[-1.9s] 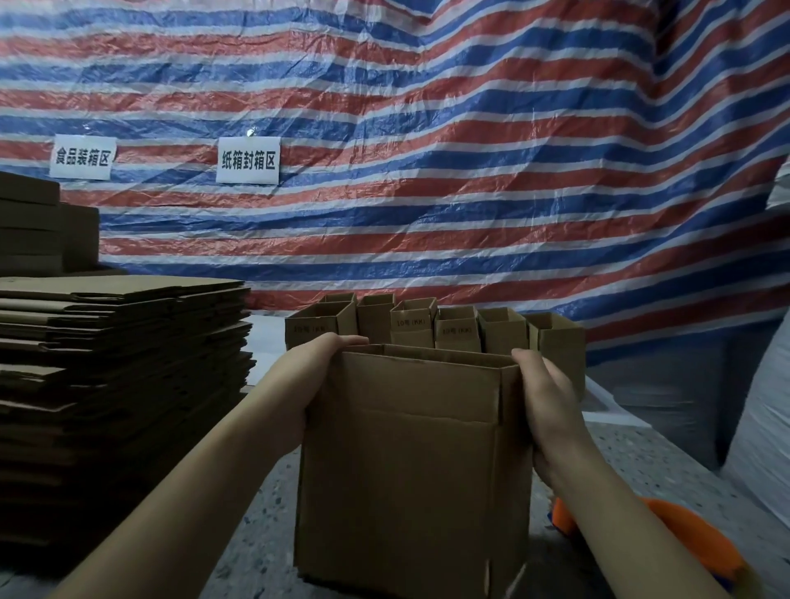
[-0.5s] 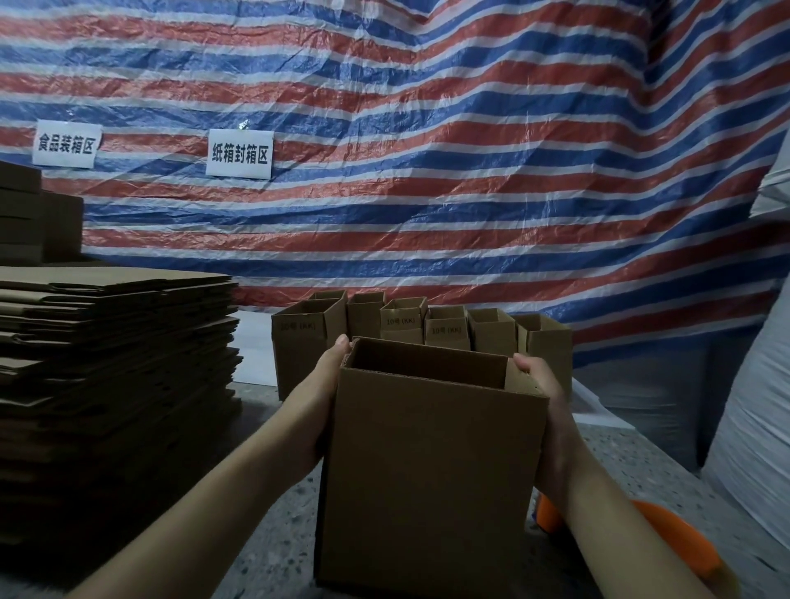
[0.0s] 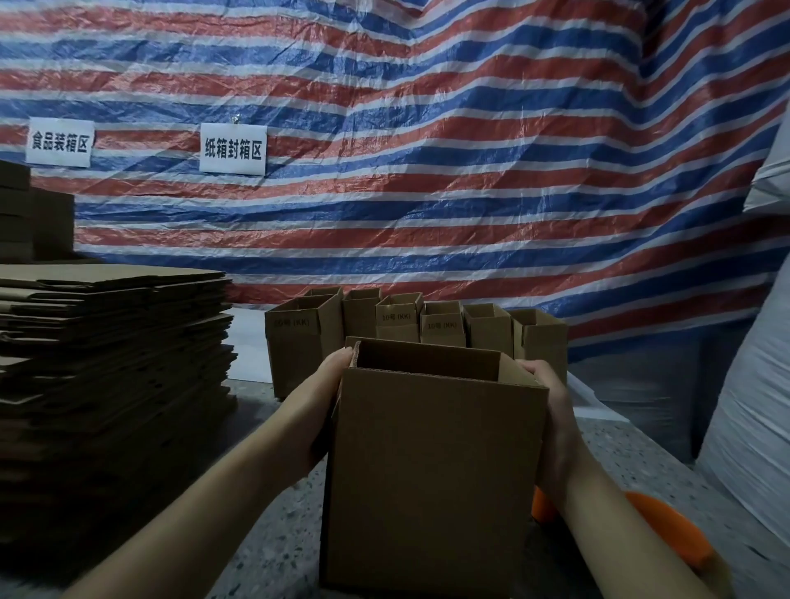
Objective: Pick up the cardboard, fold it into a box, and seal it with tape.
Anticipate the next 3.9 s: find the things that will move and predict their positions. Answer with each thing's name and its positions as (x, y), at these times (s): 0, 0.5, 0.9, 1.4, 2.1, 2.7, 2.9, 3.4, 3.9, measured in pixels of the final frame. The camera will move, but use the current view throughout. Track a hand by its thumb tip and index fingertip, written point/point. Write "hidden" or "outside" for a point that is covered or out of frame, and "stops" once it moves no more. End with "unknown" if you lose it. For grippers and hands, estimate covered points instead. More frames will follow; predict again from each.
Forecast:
brown cardboard box: (432, 469) (430, 468) (430, 470) (429, 472) (426, 477) (428, 478) (428, 483) (427, 488) (429, 493)
left hand: (359, 359)/(381, 370) (368, 383)/(372, 366) (368, 390)/(364, 368) (328, 336)/(381, 383) (374, 384)/(354, 361) (377, 392)/(371, 342) (379, 391)/(368, 370) (384, 383)/(376, 389) (451, 400)/(437, 376)

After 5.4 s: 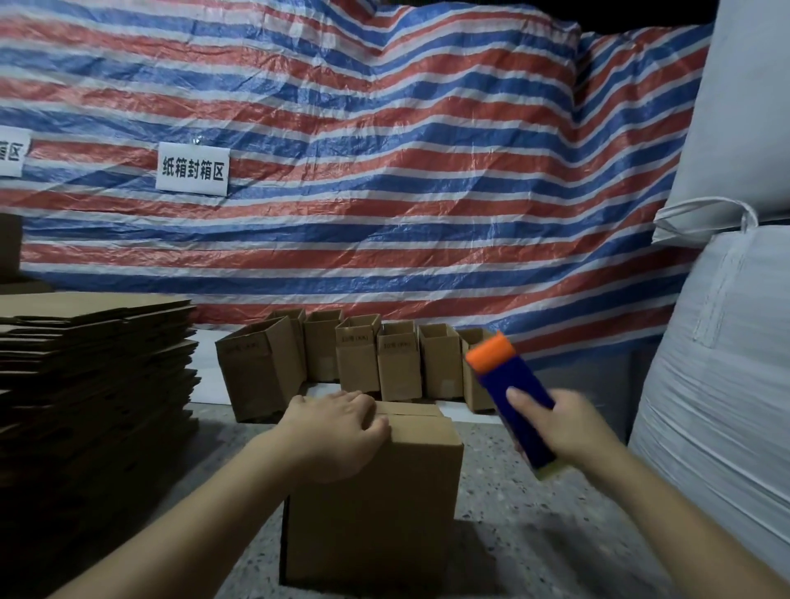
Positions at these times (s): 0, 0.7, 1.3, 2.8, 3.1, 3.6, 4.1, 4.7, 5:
brown cardboard box: (373, 500) (375, 485) stops
orange and blue tape dispenser: (518, 405) (418, 359) (420, 354) (401, 366) (392, 367) stops
left hand: (390, 413)/(376, 411) (379, 399)/(371, 392) (362, 293)/(366, 309) (294, 368)/(289, 387) (294, 392)/(287, 407) (298, 402)/(296, 430) (303, 402)/(304, 441) (302, 400)/(298, 452) (306, 388)/(309, 376)
right hand: (502, 393)/(513, 422) (416, 313)/(414, 347) (413, 309)/(410, 339) (359, 333)/(392, 347) (348, 340)/(383, 352) (343, 343)/(375, 352) stops

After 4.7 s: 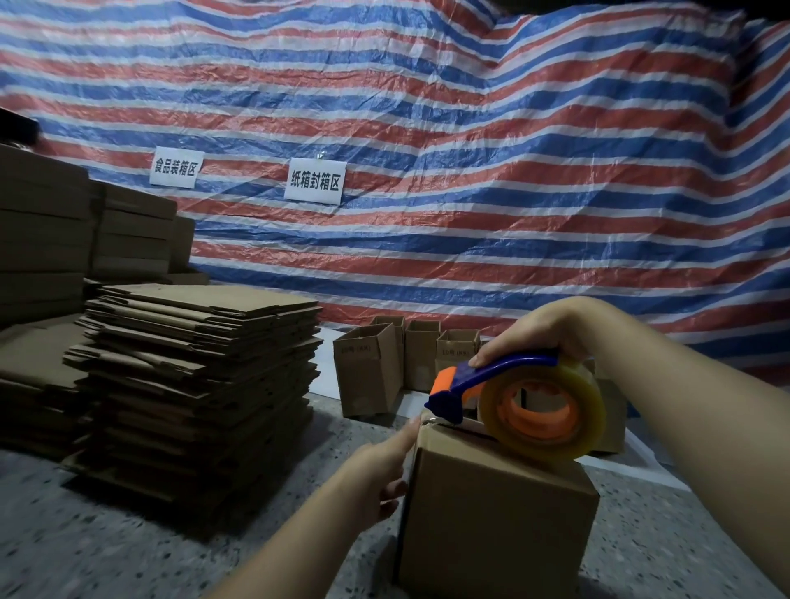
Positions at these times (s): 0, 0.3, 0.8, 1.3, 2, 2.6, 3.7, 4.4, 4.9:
brown cardboard box: (496, 516) (496, 514) (497, 515) (493, 518) (494, 518) (493, 523) (492, 527) (491, 538) (489, 533)
orange and blue tape dispenser: (526, 404) (528, 401) (531, 402) (576, 411) (590, 414) (651, 447) (705, 471) (754, 495) (738, 476)
left hand: (423, 413)/(410, 460) (430, 402)/(430, 390) (445, 427)/(440, 394) (442, 429)/(438, 402) (472, 434)/(457, 417) (473, 435)/(462, 400) (559, 460)/(540, 409) (593, 495)/(577, 432) (593, 497)/(577, 450)
right hand: (469, 364)/(496, 377) (467, 361)/(496, 373) (468, 364)/(492, 374) (510, 379)/(530, 386) (517, 377)/(543, 385) (576, 406)/(600, 422) (619, 423)/(639, 446) (671, 446)/(691, 474) (632, 453)/(667, 445)

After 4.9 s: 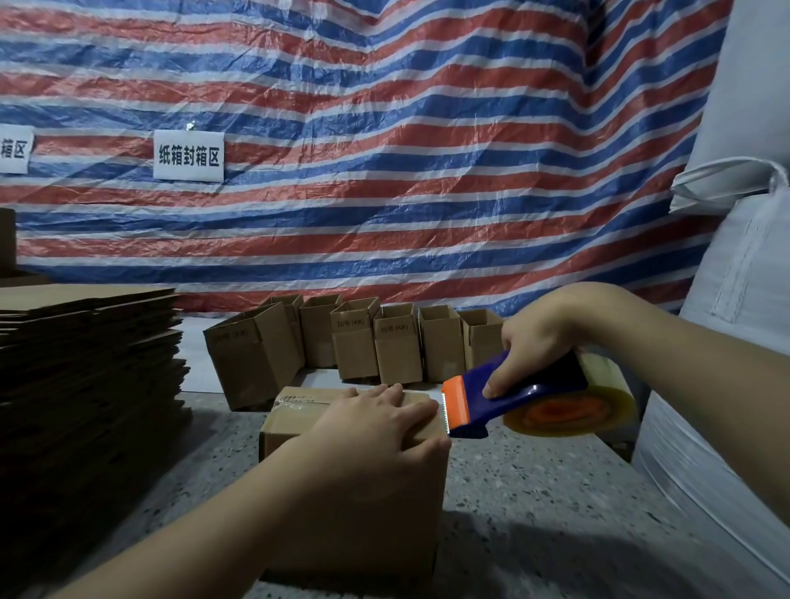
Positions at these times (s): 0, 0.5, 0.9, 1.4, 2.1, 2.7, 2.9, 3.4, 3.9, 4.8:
brown cardboard box: (358, 500) (360, 501) (359, 504) (357, 505) (346, 489) (353, 487) (357, 456) (339, 450) (333, 450) (317, 392)
orange and blue tape dispenser: (543, 395) (531, 474) (527, 501) (560, 536) stops
left hand: (444, 442)/(439, 398) (445, 441)/(441, 399) (446, 442)/(441, 391) (436, 440)/(436, 390) (306, 385)/(274, 360) (272, 376)/(287, 444) (275, 366)/(294, 416) (280, 387)/(292, 423) (283, 441)/(261, 450) (325, 410)/(251, 364)
right hand: (483, 391)/(516, 377) (503, 477)/(552, 484) (481, 495)/(525, 505) (416, 405)/(434, 386) (417, 410)/(438, 395) (443, 384)/(439, 433) (447, 374)/(422, 415) (418, 435)/(421, 412) (405, 451)/(425, 439) (364, 427)/(380, 405)

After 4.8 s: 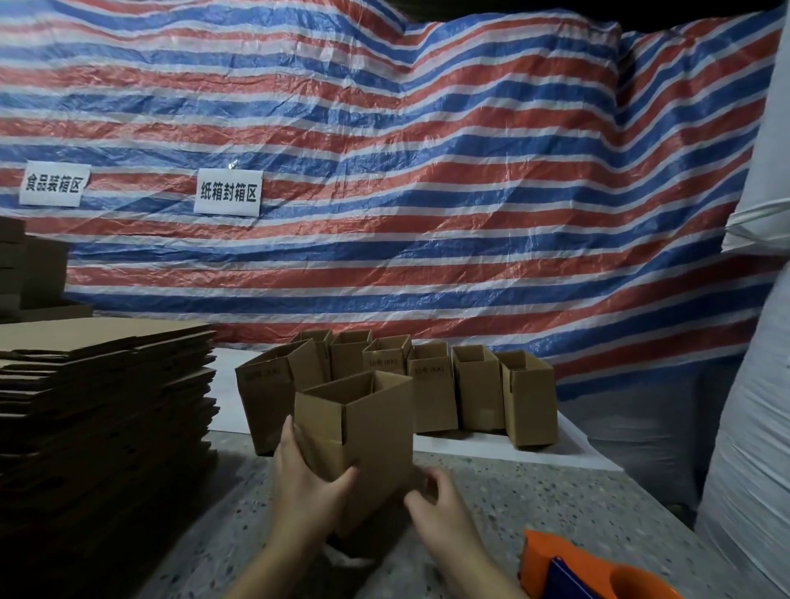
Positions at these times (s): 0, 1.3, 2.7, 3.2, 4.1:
brown cardboard box: (355, 445) (331, 393) (322, 386) stops
brown cardboard box: (84, 331) (84, 331) (78, 328) (80, 330) (325, 339)
left hand: (362, 464)/(285, 409) (358, 407)/(297, 392) (119, 350)/(71, 331) (127, 338)/(94, 350) (212, 130)/(238, 184)
right hand: (404, 487)/(420, 460) (377, 471)/(381, 457) (275, 407)/(267, 413) (292, 400)/(285, 410) (467, 232)/(469, 270)

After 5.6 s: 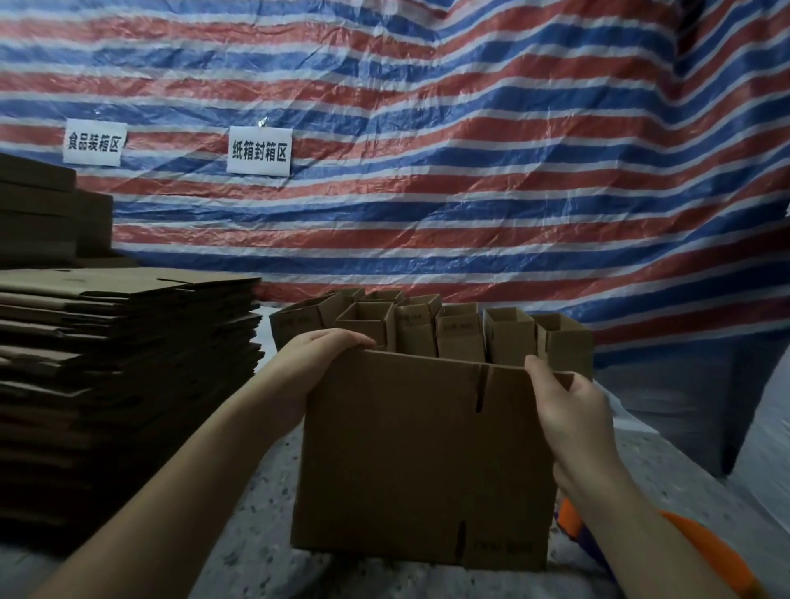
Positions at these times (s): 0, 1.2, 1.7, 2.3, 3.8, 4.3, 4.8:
brown cardboard box: (426, 457) (420, 471) (447, 478) (458, 480) stops
left hand: (366, 338)/(379, 342) (351, 343)/(381, 325) (379, 359)/(383, 356) (388, 347)/(406, 342) (397, 384)/(388, 357) (385, 339)/(418, 398) (399, 382)/(407, 391)
right hand: (527, 355)/(521, 380) (523, 359)/(507, 381) (533, 360)/(489, 373) (536, 356)/(510, 388) (517, 382)/(495, 373) (492, 402)/(483, 387) (497, 407)/(484, 389)

